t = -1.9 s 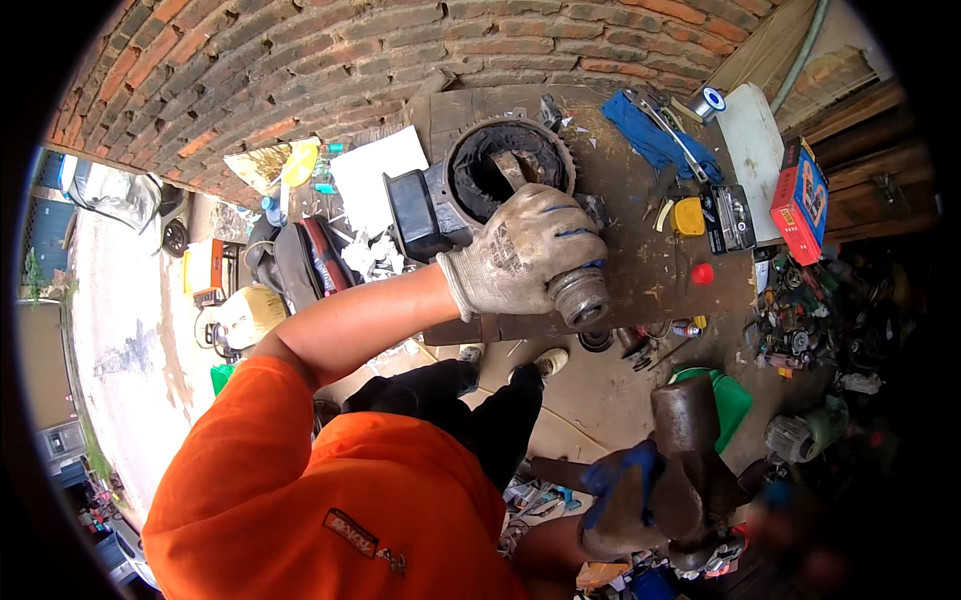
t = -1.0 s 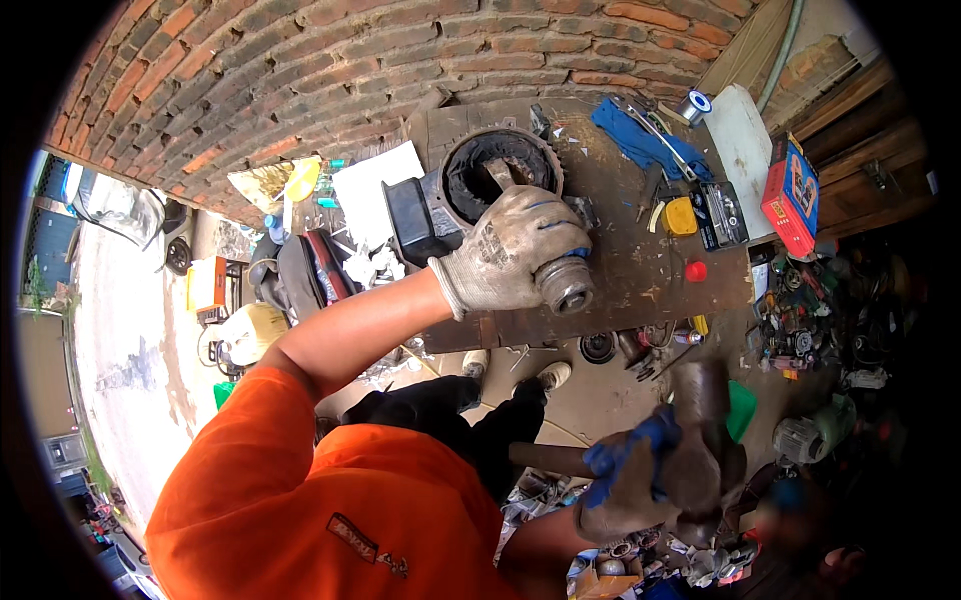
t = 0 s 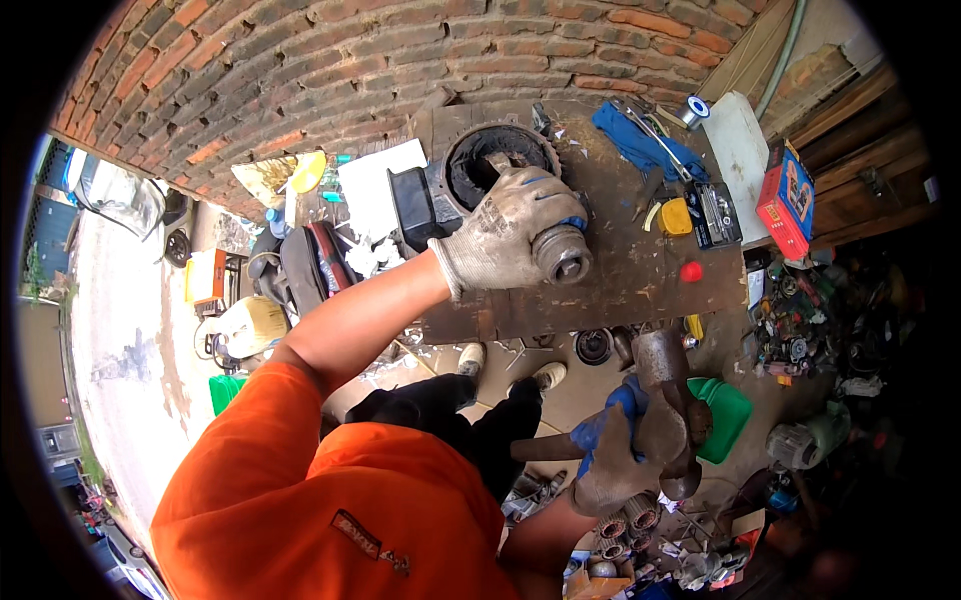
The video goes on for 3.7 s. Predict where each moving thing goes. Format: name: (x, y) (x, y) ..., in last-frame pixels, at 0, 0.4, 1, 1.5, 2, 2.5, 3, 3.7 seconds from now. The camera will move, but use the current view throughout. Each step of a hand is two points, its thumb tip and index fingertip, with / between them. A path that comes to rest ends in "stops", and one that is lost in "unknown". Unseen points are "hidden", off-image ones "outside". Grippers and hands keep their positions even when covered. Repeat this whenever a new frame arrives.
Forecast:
ball-peen hammer: (658, 435) (672, 426) (677, 427) (679, 432) (696, 501) (679, 513) (632, 404) (664, 422)
flat chisel with thick round handle: (538, 217) (547, 328) (541, 243) (537, 229) (534, 229) (535, 219) (535, 211) (561, 299)
left hand: (558, 259)/(575, 220) (551, 392)/(580, 381) (562, 299)/(590, 264) (564, 284)/(585, 245) (565, 280)/(584, 238) (561, 265)/(581, 229) (552, 260)/(573, 221) (576, 368)/(611, 343)
right hand: (610, 400)/(634, 382) (630, 415)/(645, 396) (628, 408)/(638, 396) (621, 403)/(635, 387) (709, 488)/(749, 476) (662, 471)/(687, 441) (591, 393)/(604, 380) (630, 406)/(640, 388)

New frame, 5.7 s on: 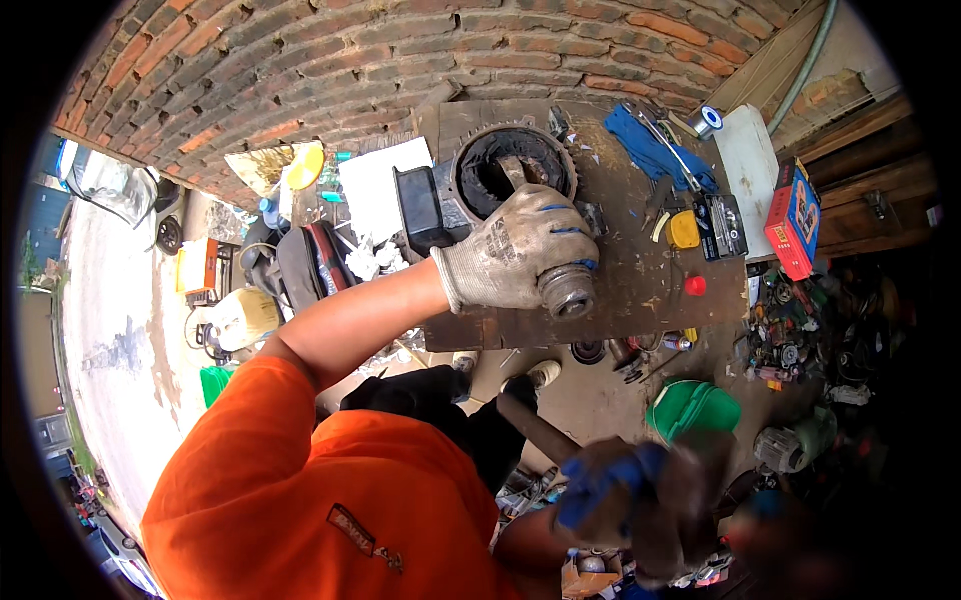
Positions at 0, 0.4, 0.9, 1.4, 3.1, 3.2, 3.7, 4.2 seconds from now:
ball-peen hammer: (661, 525) (592, 408) (633, 441) (639, 452) (689, 358) (692, 339) (714, 272) (702, 242)
flat chisel with thick round handle: (544, 237) (542, 229) (531, 243) (564, 428) (657, 355) (657, 340) (700, 308) (684, 285)
left hand: (559, 285)/(586, 252) (560, 278)/(584, 245) (553, 301)/(578, 265) (577, 487)/(604, 480) (693, 420)/(699, 395) (695, 418)/(708, 391) (472, 213)/(422, 160) (427, 171)/(425, 144)
right hand: (582, 414)/(586, 405) (566, 404)/(574, 377) (595, 425)/(611, 405) (608, 439)/(602, 433) (674, 374)/(664, 353) (688, 367)/(673, 343) (734, 318)/(685, 270) (723, 293)/(661, 271)

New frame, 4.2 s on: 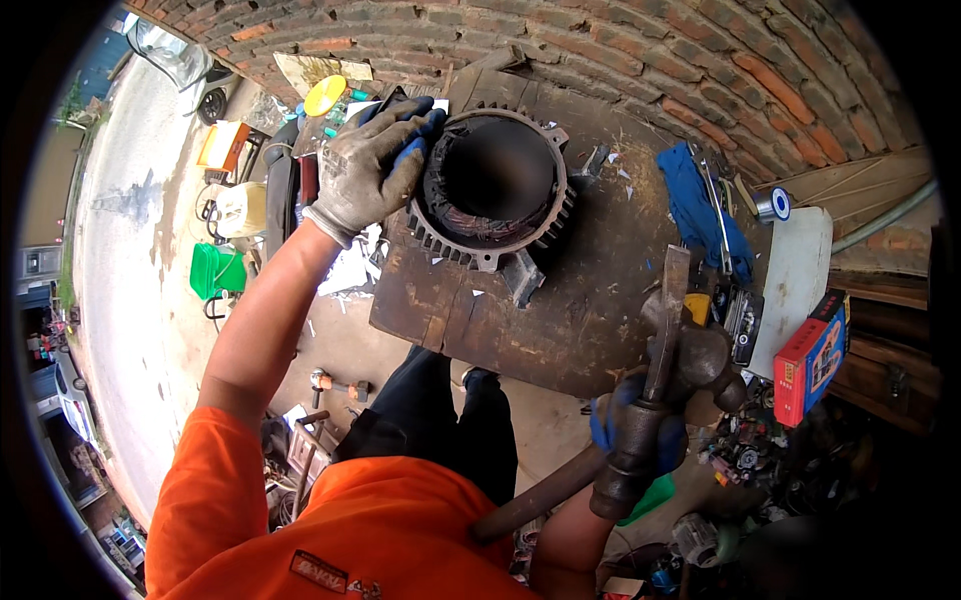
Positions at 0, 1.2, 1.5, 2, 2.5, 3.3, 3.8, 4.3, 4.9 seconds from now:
ball-peen hammer: (695, 360) (564, 382) (531, 371) (555, 427) (542, 468) (552, 569) (481, 507) outside (487, 461)
flat chisel with thick round handle: (649, 397) (462, 291) (464, 289) (483, 293) (490, 270) (488, 267) (492, 260) (492, 248) (506, 251)
finned electric motor housing: (486, 186) (472, 173) stops
left hand: (418, 148)/(430, 116) (446, 356)/(499, 338) (462, 365)/(507, 341) (486, 365)/(522, 345) (489, 348)/(536, 322) (493, 353)/(535, 318) (496, 336)/(539, 309) (497, 320)/(540, 295) (504, 314)/(543, 295)
right hand: (684, 431)/(634, 366) (565, 367)/(579, 325) (523, 348)/(528, 320) (521, 416)/(550, 385) (505, 437)/(532, 420) (511, 554)/(525, 493) (428, 476)/(478, 452) (493, 544)/(507, 526) (487, 470)/(488, 424)

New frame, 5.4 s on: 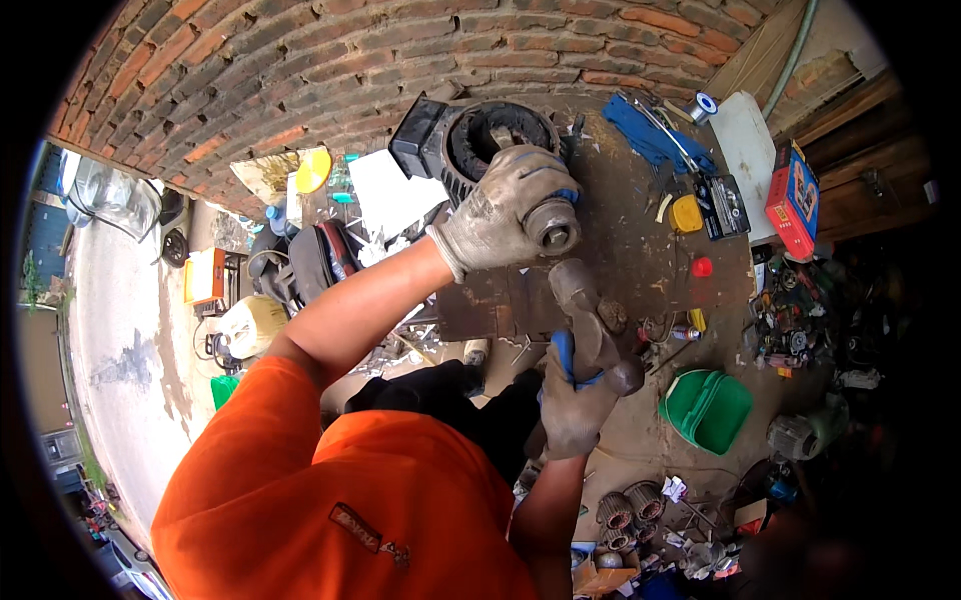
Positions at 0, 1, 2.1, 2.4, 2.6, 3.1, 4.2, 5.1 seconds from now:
ball-peen hammer: (589, 337) (652, 414) (656, 404) (657, 387) (665, 378) (686, 370) (695, 369) (670, 365)
flat chisel with thick round handle: (532, 187) (539, 193) (559, 226) (555, 215) (557, 217) (556, 212) stops
left hand: (559, 247)/(577, 208) (569, 243)/(586, 201) (595, 278)/(615, 242) (601, 263)/(611, 221) (604, 264)/(613, 222) (599, 255)/(610, 219) (600, 253)/(610, 215) (590, 243)/(604, 209)
right hand: (587, 361)/(586, 367) (605, 411)/(617, 396) (606, 406)/(624, 382) (611, 389)/(623, 368) (619, 382)/(632, 359) (640, 380)/(674, 344) (646, 375)/(674, 340) (641, 378)/(656, 339)

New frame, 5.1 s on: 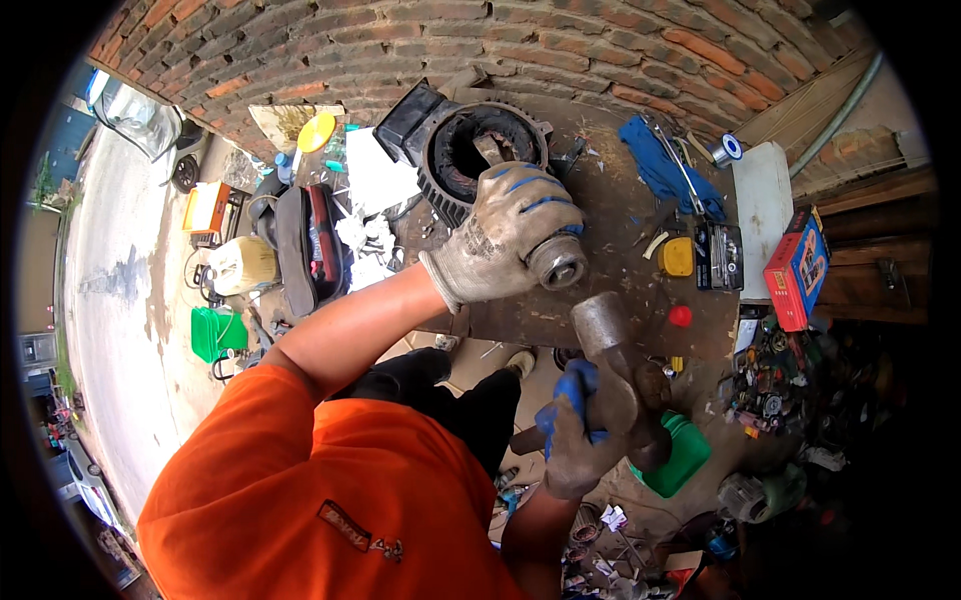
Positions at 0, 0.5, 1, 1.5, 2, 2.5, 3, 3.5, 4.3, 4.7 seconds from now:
ball-peen hammer: (613, 402) (568, 374) (636, 518) (622, 510) (624, 391) (664, 271) (602, 121) (610, 202) (627, 377) (622, 485)
flat chisel with thick round handle: (527, 210) (519, 210) (529, 209) (527, 204) (511, 193) (545, 313) (430, 242) (417, 206) (505, 158) (527, 225)
left hand: (558, 255)/(577, 224) (551, 248)/(567, 210) (556, 249)/(571, 215) (551, 245)/(569, 211) (539, 242)/(557, 210) (547, 412)/(570, 406) (429, 272)/(426, 226) (415, 231)/(419, 182) (544, 310)/(568, 272) (548, 287)/(576, 254)
right hand: (576, 407)/(607, 371) (530, 381)/(564, 352) (664, 507)/(662, 480) (679, 511)/(682, 486) (568, 381)/(579, 365) (609, 279)/(617, 251) (569, 147)/(568, 135) (569, 217)/(579, 196) (566, 436)/(595, 395) (567, 440)/(592, 411)

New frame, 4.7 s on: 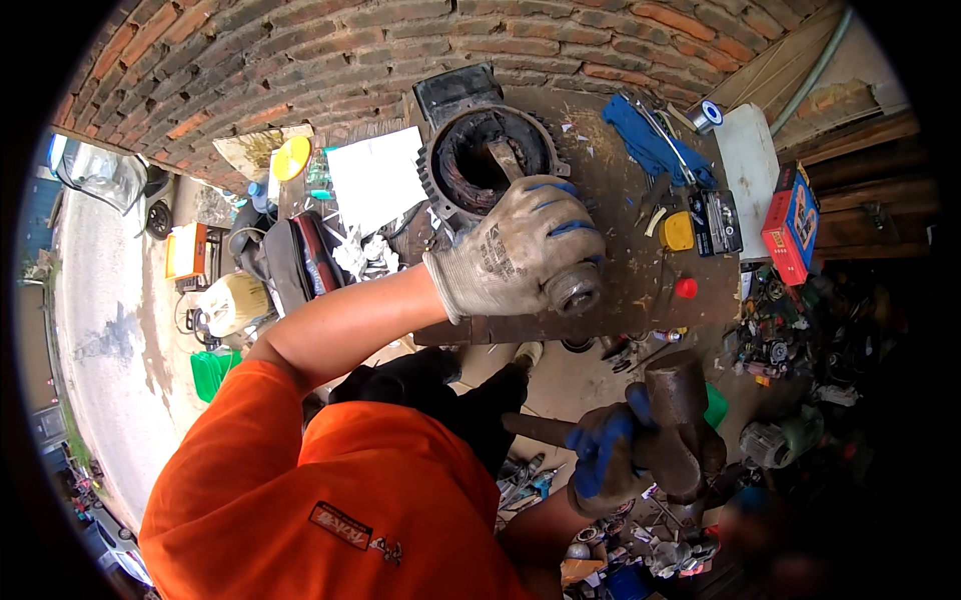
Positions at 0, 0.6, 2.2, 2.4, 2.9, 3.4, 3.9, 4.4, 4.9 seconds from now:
ball-peen hammer: (671, 457) (647, 458) (573, 396) (610, 404) (631, 422) (622, 423) (628, 428) (634, 433) (677, 541)
flat chisel with thick round handle: (541, 225) (540, 222) (529, 220) (534, 214) (553, 293) (534, 226) (535, 217) stops
left hand: (570, 283)/(596, 249) (569, 277)/(593, 243) (557, 262)/(580, 227) (563, 266)/(587, 235) (574, 371)/(601, 347) (563, 279)/(585, 253) (566, 266)/(586, 236) stops
right hand: (611, 426)/(631, 395) (600, 437)/(627, 422) (553, 371)/(564, 356) (568, 390)/(583, 371) (573, 413)/(593, 392) (565, 418)/(574, 407) (578, 415)/(596, 396) (568, 396)/(598, 376) (638, 487)/(670, 451)

